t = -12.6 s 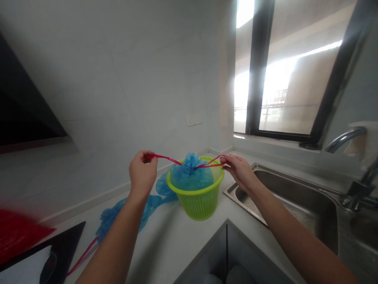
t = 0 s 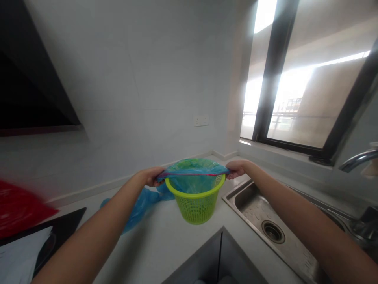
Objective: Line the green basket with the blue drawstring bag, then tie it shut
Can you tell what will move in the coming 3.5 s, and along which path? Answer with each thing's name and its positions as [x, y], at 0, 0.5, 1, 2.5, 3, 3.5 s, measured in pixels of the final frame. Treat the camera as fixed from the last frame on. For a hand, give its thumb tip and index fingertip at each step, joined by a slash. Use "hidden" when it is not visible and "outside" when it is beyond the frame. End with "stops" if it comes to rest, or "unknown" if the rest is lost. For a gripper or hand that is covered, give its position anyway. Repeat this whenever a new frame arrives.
blue drawstring bag: [195, 174] [194, 175] [191, 181] [193, 184] [192, 179] [189, 191]
green plastic basket: [196, 197] [196, 197] [196, 197] [194, 198] [192, 199] [189, 208]
left hand: [171, 177]/[168, 178] [167, 181]/[168, 179] [171, 200]/[171, 190] [168, 173]/[172, 179] unknown
right hand: [222, 173]/[221, 172] [223, 179]/[219, 180] [223, 202]/[221, 201] [223, 179]/[220, 190] [223, 177]/[228, 177] [220, 178]/[223, 182]

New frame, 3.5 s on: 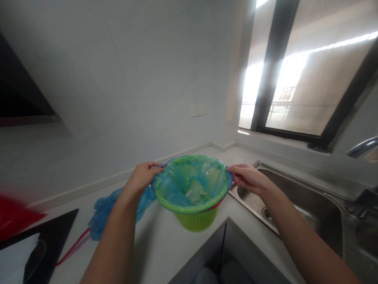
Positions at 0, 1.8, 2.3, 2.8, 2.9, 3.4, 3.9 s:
blue drawstring bag: [192, 183] [196, 182] [197, 183] [197, 187] [196, 188] [192, 181] [186, 188]
green plastic basket: [194, 201] [199, 205] [203, 206] [206, 211] [205, 211] [202, 210] [202, 210]
left hand: [166, 169]/[164, 167] [180, 169]/[180, 167] [183, 169]/[183, 168] [186, 175]/[186, 174] [186, 176]/[185, 175] [182, 147]/[181, 149] [164, 165]/[160, 153]
right hand: [225, 168]/[228, 172] [227, 185]/[236, 196] [224, 161]/[232, 166] [219, 150]/[225, 159] [220, 151]/[225, 159] [220, 154]/[224, 162] [214, 153]/[217, 159]

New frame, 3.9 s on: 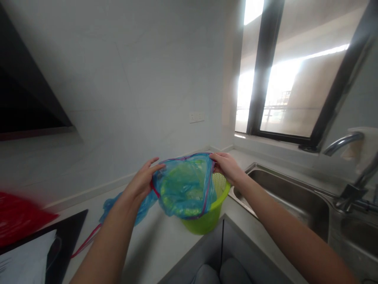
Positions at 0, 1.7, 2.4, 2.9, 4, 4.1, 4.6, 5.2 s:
blue drawstring bag: [184, 186] [190, 183] [192, 175] [183, 177] [189, 174] [189, 175] [188, 174] [188, 191]
left hand: [166, 167]/[162, 157] [137, 183]/[134, 182] [136, 163]/[137, 153] [119, 157]/[110, 164] [137, 158]/[141, 149] [137, 154]/[138, 149] [116, 147]/[120, 152] [163, 152]/[164, 143]
right hand: [208, 155]/[211, 161] [235, 157]/[239, 157] [243, 150]/[242, 143] [236, 154]/[239, 152] [242, 155]/[242, 140] [241, 154]/[241, 140] [248, 146]/[251, 147] [205, 150]/[208, 155]

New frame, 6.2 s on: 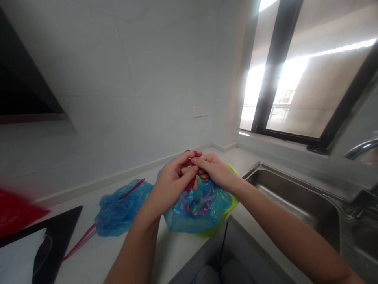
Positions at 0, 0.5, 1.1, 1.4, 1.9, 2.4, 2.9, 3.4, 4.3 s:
blue drawstring bag: [197, 205] [197, 206] [198, 196] [200, 197] [198, 193] [203, 185] [199, 185] [199, 184] [204, 187]
left hand: [201, 167]/[203, 156] [192, 159]/[190, 152] [199, 167]/[190, 159] [191, 160]/[193, 159] [198, 163]/[199, 161] [194, 159]/[193, 158] [174, 159]/[170, 152] [168, 154]/[164, 153] [219, 140]/[209, 133]
right hand: [190, 160]/[194, 177] [191, 161]/[200, 176] [188, 153]/[189, 160] [195, 160]/[198, 152] [202, 165]/[196, 162] [223, 156]/[225, 172] [254, 172]/[260, 191] [249, 163]/[249, 170] [210, 146]/[204, 141]

